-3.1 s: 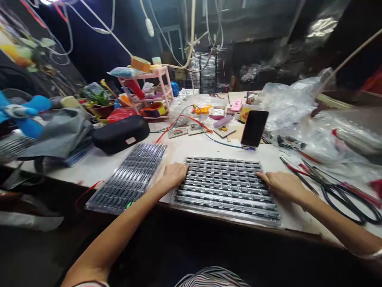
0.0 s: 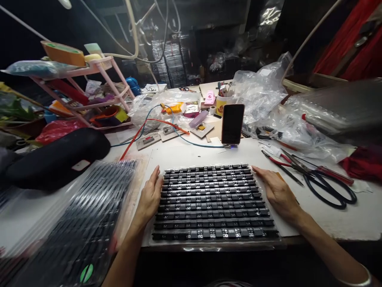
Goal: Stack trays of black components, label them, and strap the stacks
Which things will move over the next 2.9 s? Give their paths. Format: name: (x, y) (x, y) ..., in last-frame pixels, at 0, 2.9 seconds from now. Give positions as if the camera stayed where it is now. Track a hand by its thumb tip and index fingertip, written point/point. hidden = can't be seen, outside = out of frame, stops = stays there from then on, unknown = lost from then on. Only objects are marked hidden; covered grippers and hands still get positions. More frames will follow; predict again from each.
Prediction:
clear tray of black components: (211, 202) (211, 190)
left hand: (162, 177)/(158, 166) (183, 230)/(166, 195)
right hand: (265, 180)/(253, 168) (271, 180)/(279, 172)

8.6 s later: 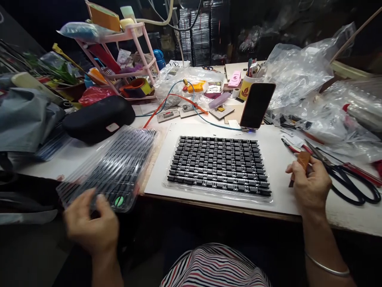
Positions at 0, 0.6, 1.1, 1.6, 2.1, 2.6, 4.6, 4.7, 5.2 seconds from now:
flat brown-handled knife: (300, 166) (249, 159) (247, 160) (260, 154) (306, 174) (296, 174) (276, 127) (276, 130) (282, 137)
left hand: (112, 196)/(101, 187) (246, 203)/(245, 182) (245, 200)/(245, 182) (245, 201)/(245, 183) (180, 185)/(172, 164) (182, 187)/(176, 167) (170, 166)/(168, 153) (170, 160)/(169, 149) (190, 145)/(183, 135)
right hand: (292, 162)/(295, 158) (245, 158)/(247, 147) (244, 159)/(246, 149) (258, 154)/(263, 141) (294, 170)/(325, 156) (283, 172)/(316, 156) (268, 130)/(277, 115) (268, 134)/(274, 121) (275, 138)/(279, 135)

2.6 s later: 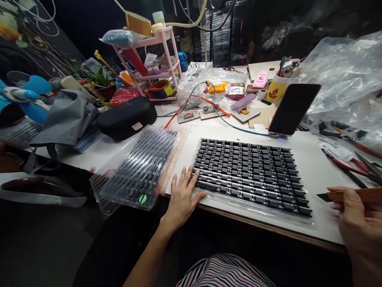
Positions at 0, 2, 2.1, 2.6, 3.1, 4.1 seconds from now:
clear tray of black components: (246, 173) (243, 174) (244, 174) (242, 174) (236, 173) (241, 171)
flat brown-handled knife: (352, 195) (324, 135) (322, 138) (330, 148) (327, 146) (318, 149)
left hand: (204, 192)/(198, 170) (194, 169)/(191, 155) (194, 163)/(192, 152) (213, 148)/(204, 137) (210, 148)/(204, 136) (257, 178)/(247, 157)
right hand: (332, 191)/outside (312, 139)/(326, 121) (311, 142)/(320, 128) (320, 148)/(325, 144) (319, 145)/(319, 145) (316, 147)/(311, 148)

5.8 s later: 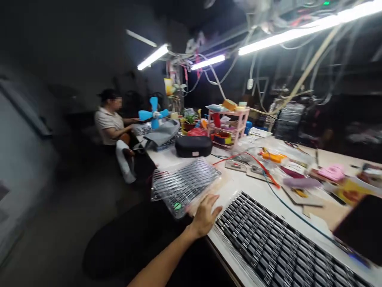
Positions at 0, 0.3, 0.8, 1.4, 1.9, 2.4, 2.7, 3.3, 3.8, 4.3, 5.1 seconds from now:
clear tray of black components: (278, 247) (258, 232) (263, 238) (281, 255) (280, 249) (286, 251) (289, 251) stops
left hand: (222, 207)/(221, 196) (226, 217)/(222, 201) (230, 223)/(225, 202) (230, 232)/(231, 204) outside/(279, 247) outside outside outside outside outside outside

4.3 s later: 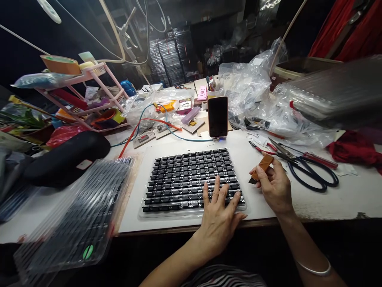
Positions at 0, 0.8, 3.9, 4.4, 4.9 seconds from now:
clear tray of black components: (192, 180) (193, 179) (192, 190) (190, 192) (193, 184)
clear ribbed plastic lid: (76, 208) (76, 208) (195, 176) (201, 179) (197, 182)
left hand: (242, 212)/(242, 193) (214, 227)/(216, 202) (112, 215)/(120, 201) (141, 192)/(145, 183) (154, 182)/(154, 172)

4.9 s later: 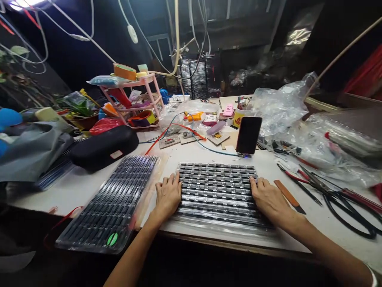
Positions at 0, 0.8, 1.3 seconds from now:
clear tray of black components: (217, 194) (256, 248) outside
clear ribbed plastic lid: (217, 192) (271, 256) outside
right hand: (261, 186)/(251, 178) outside outside

